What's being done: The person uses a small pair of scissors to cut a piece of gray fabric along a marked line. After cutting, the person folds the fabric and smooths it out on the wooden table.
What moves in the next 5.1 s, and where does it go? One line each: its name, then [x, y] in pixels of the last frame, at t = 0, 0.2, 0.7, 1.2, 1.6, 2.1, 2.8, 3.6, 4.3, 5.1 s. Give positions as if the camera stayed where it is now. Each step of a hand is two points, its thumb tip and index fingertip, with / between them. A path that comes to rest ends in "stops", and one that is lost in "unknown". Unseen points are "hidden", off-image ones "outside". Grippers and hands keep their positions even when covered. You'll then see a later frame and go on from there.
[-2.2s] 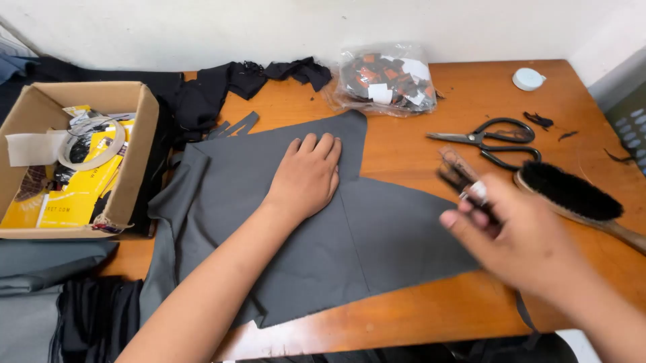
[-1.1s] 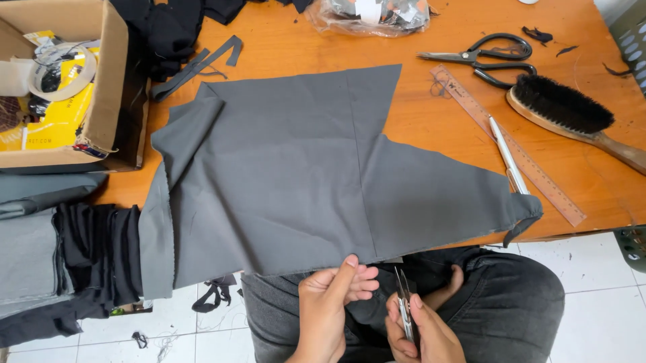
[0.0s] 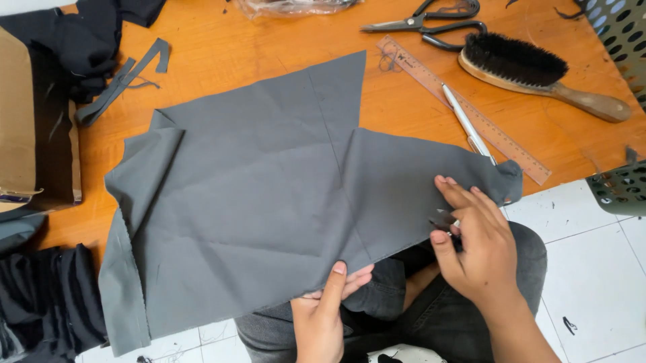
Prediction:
gray fabric piece: [285, 197] [313, 184] [313, 183] [316, 184] [318, 183] [316, 183] [318, 184] stops
small thread snips: [449, 227] [497, 211] [429, 285] [420, 282] [417, 277] [415, 274] stops
left hand: [340, 263]/[355, 270] [362, 259]/[379, 257] [391, 247]/[392, 248] [395, 248]/[397, 251] [397, 252]/[399, 259] [398, 254]/[399, 259] [398, 255]/[398, 259] [396, 257]/[399, 264] [395, 259]/[391, 261] [395, 261]/[392, 273]
right hand: [436, 230]/[453, 237] [482, 226]/[482, 201] [431, 271]/[413, 294] [422, 265]/[416, 295] [423, 262]/[418, 298] [420, 258]/[420, 296] [419, 260]/[419, 299] stops

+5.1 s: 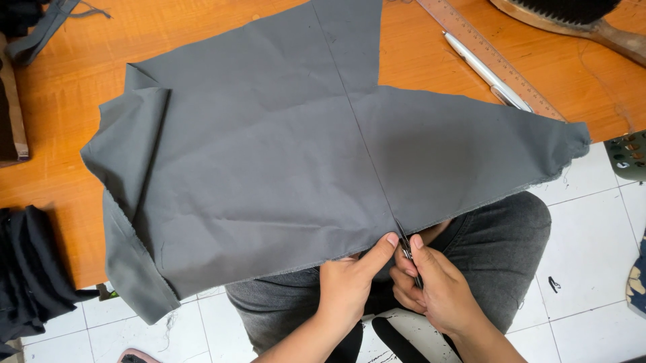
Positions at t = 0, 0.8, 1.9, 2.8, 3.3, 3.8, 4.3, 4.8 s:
left hand: [390, 235]/[386, 248] [389, 234]/[387, 235] [390, 236]/[387, 243] [393, 239]/[390, 262] [397, 241]/[406, 269] [397, 244]/[406, 270] stops

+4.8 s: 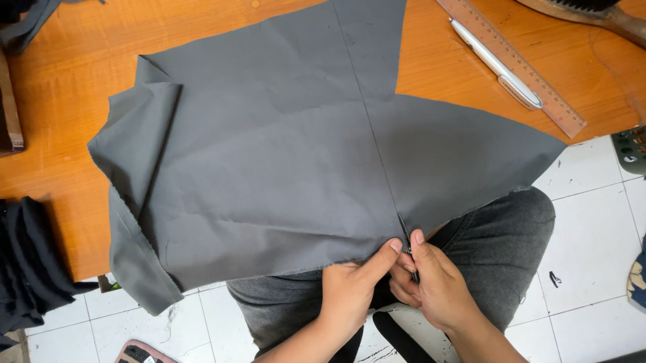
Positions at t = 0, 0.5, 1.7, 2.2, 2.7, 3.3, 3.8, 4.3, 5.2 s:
gray fabric piece: [312, 154] [312, 156] [312, 158] [313, 160] [313, 161] [313, 163] [313, 164] stops
left hand: [397, 242]/[408, 263] [396, 242]/[406, 265] [392, 244]/[393, 244] [393, 246]/[391, 250] [393, 250]/[393, 236] [394, 254]/[391, 246] [396, 259]/[393, 248] [397, 260]/[395, 248] [400, 265]/[395, 242]
right hand: [416, 231]/[410, 276] [415, 231]/[412, 275] [415, 230]/[412, 274] [414, 228]/[423, 278] [414, 228]/[423, 274] [413, 227]/[418, 276] [413, 227]/[422, 268] [413, 224]/[424, 266] [418, 224]/[428, 262]

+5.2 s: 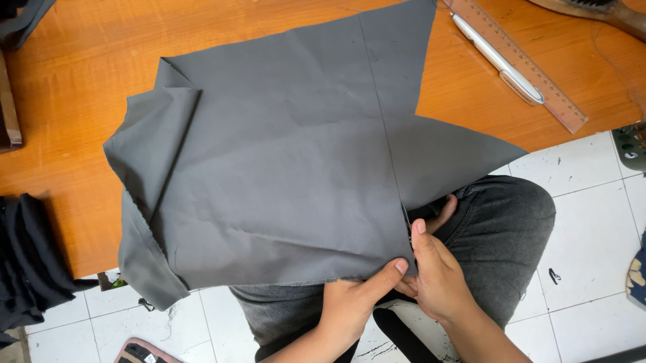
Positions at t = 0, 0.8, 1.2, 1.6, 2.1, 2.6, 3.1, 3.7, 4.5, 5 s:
gray fabric piece: [315, 164] [314, 167] [315, 168] [315, 168] [314, 169] [315, 171] [315, 174] stops
small thread snips: [410, 234] [411, 231] [412, 229] [411, 227] [410, 226] [412, 226] [412, 223] stops
left hand: [399, 261]/[394, 238] [403, 266]/[402, 256] [405, 269]/[402, 246] [405, 269]/[400, 245] [404, 272]/[399, 245] [406, 276]/[402, 246] [407, 279]/[402, 249] [407, 281]/[401, 250] [409, 287]/[400, 256] [410, 289]/[399, 255]
right hand: [417, 220]/[427, 259] [421, 219]/[388, 233] [423, 219]/[387, 232] [420, 218]/[384, 234] [420, 216]/[387, 232] [422, 215]/[387, 228] [424, 214]/[390, 222] [425, 214]/[407, 212] stops

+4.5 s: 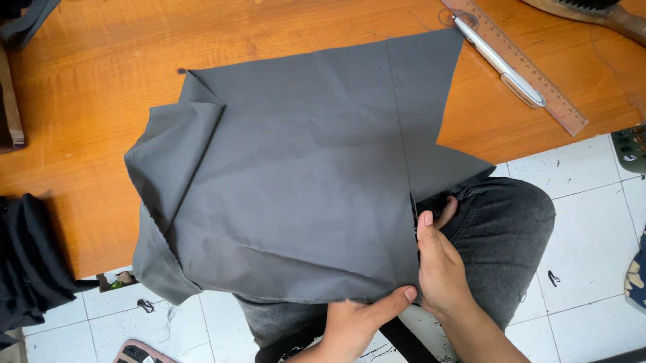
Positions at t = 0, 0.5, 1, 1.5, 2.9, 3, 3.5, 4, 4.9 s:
gray fabric piece: [318, 178] [318, 180] [319, 181] [319, 182] [322, 187] [322, 188] [323, 191] [309, 183] [306, 165]
left hand: [410, 288]/[401, 258] [411, 290]/[399, 256] [413, 291]/[401, 256] [414, 296]/[402, 261] [417, 303]/[403, 264] [418, 304]/[402, 261] [419, 307]/[409, 274] outside [327, 201]/[303, 147]
right hand: [427, 213]/[406, 212] [427, 213]/[410, 211] [427, 212]/[412, 213] [429, 209]/[416, 211] [433, 208]/[424, 208] [434, 207]/[426, 208] [435, 207]/[438, 208] [433, 202]/[420, 242] [435, 200]/[413, 241]

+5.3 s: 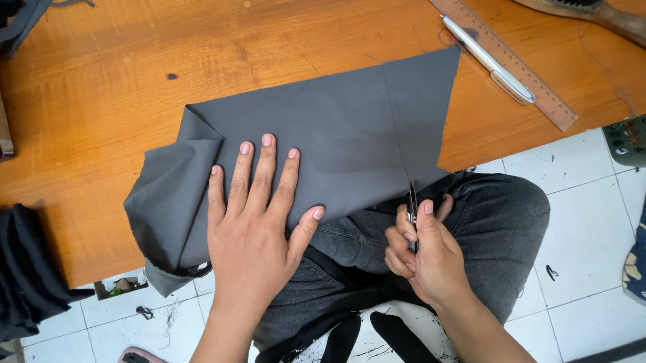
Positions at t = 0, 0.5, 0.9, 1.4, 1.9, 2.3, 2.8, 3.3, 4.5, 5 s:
gray fabric piece: [303, 169] [304, 169] [307, 170] [313, 171] [292, 169] [291, 167] [290, 169] [289, 169] [289, 178] hidden

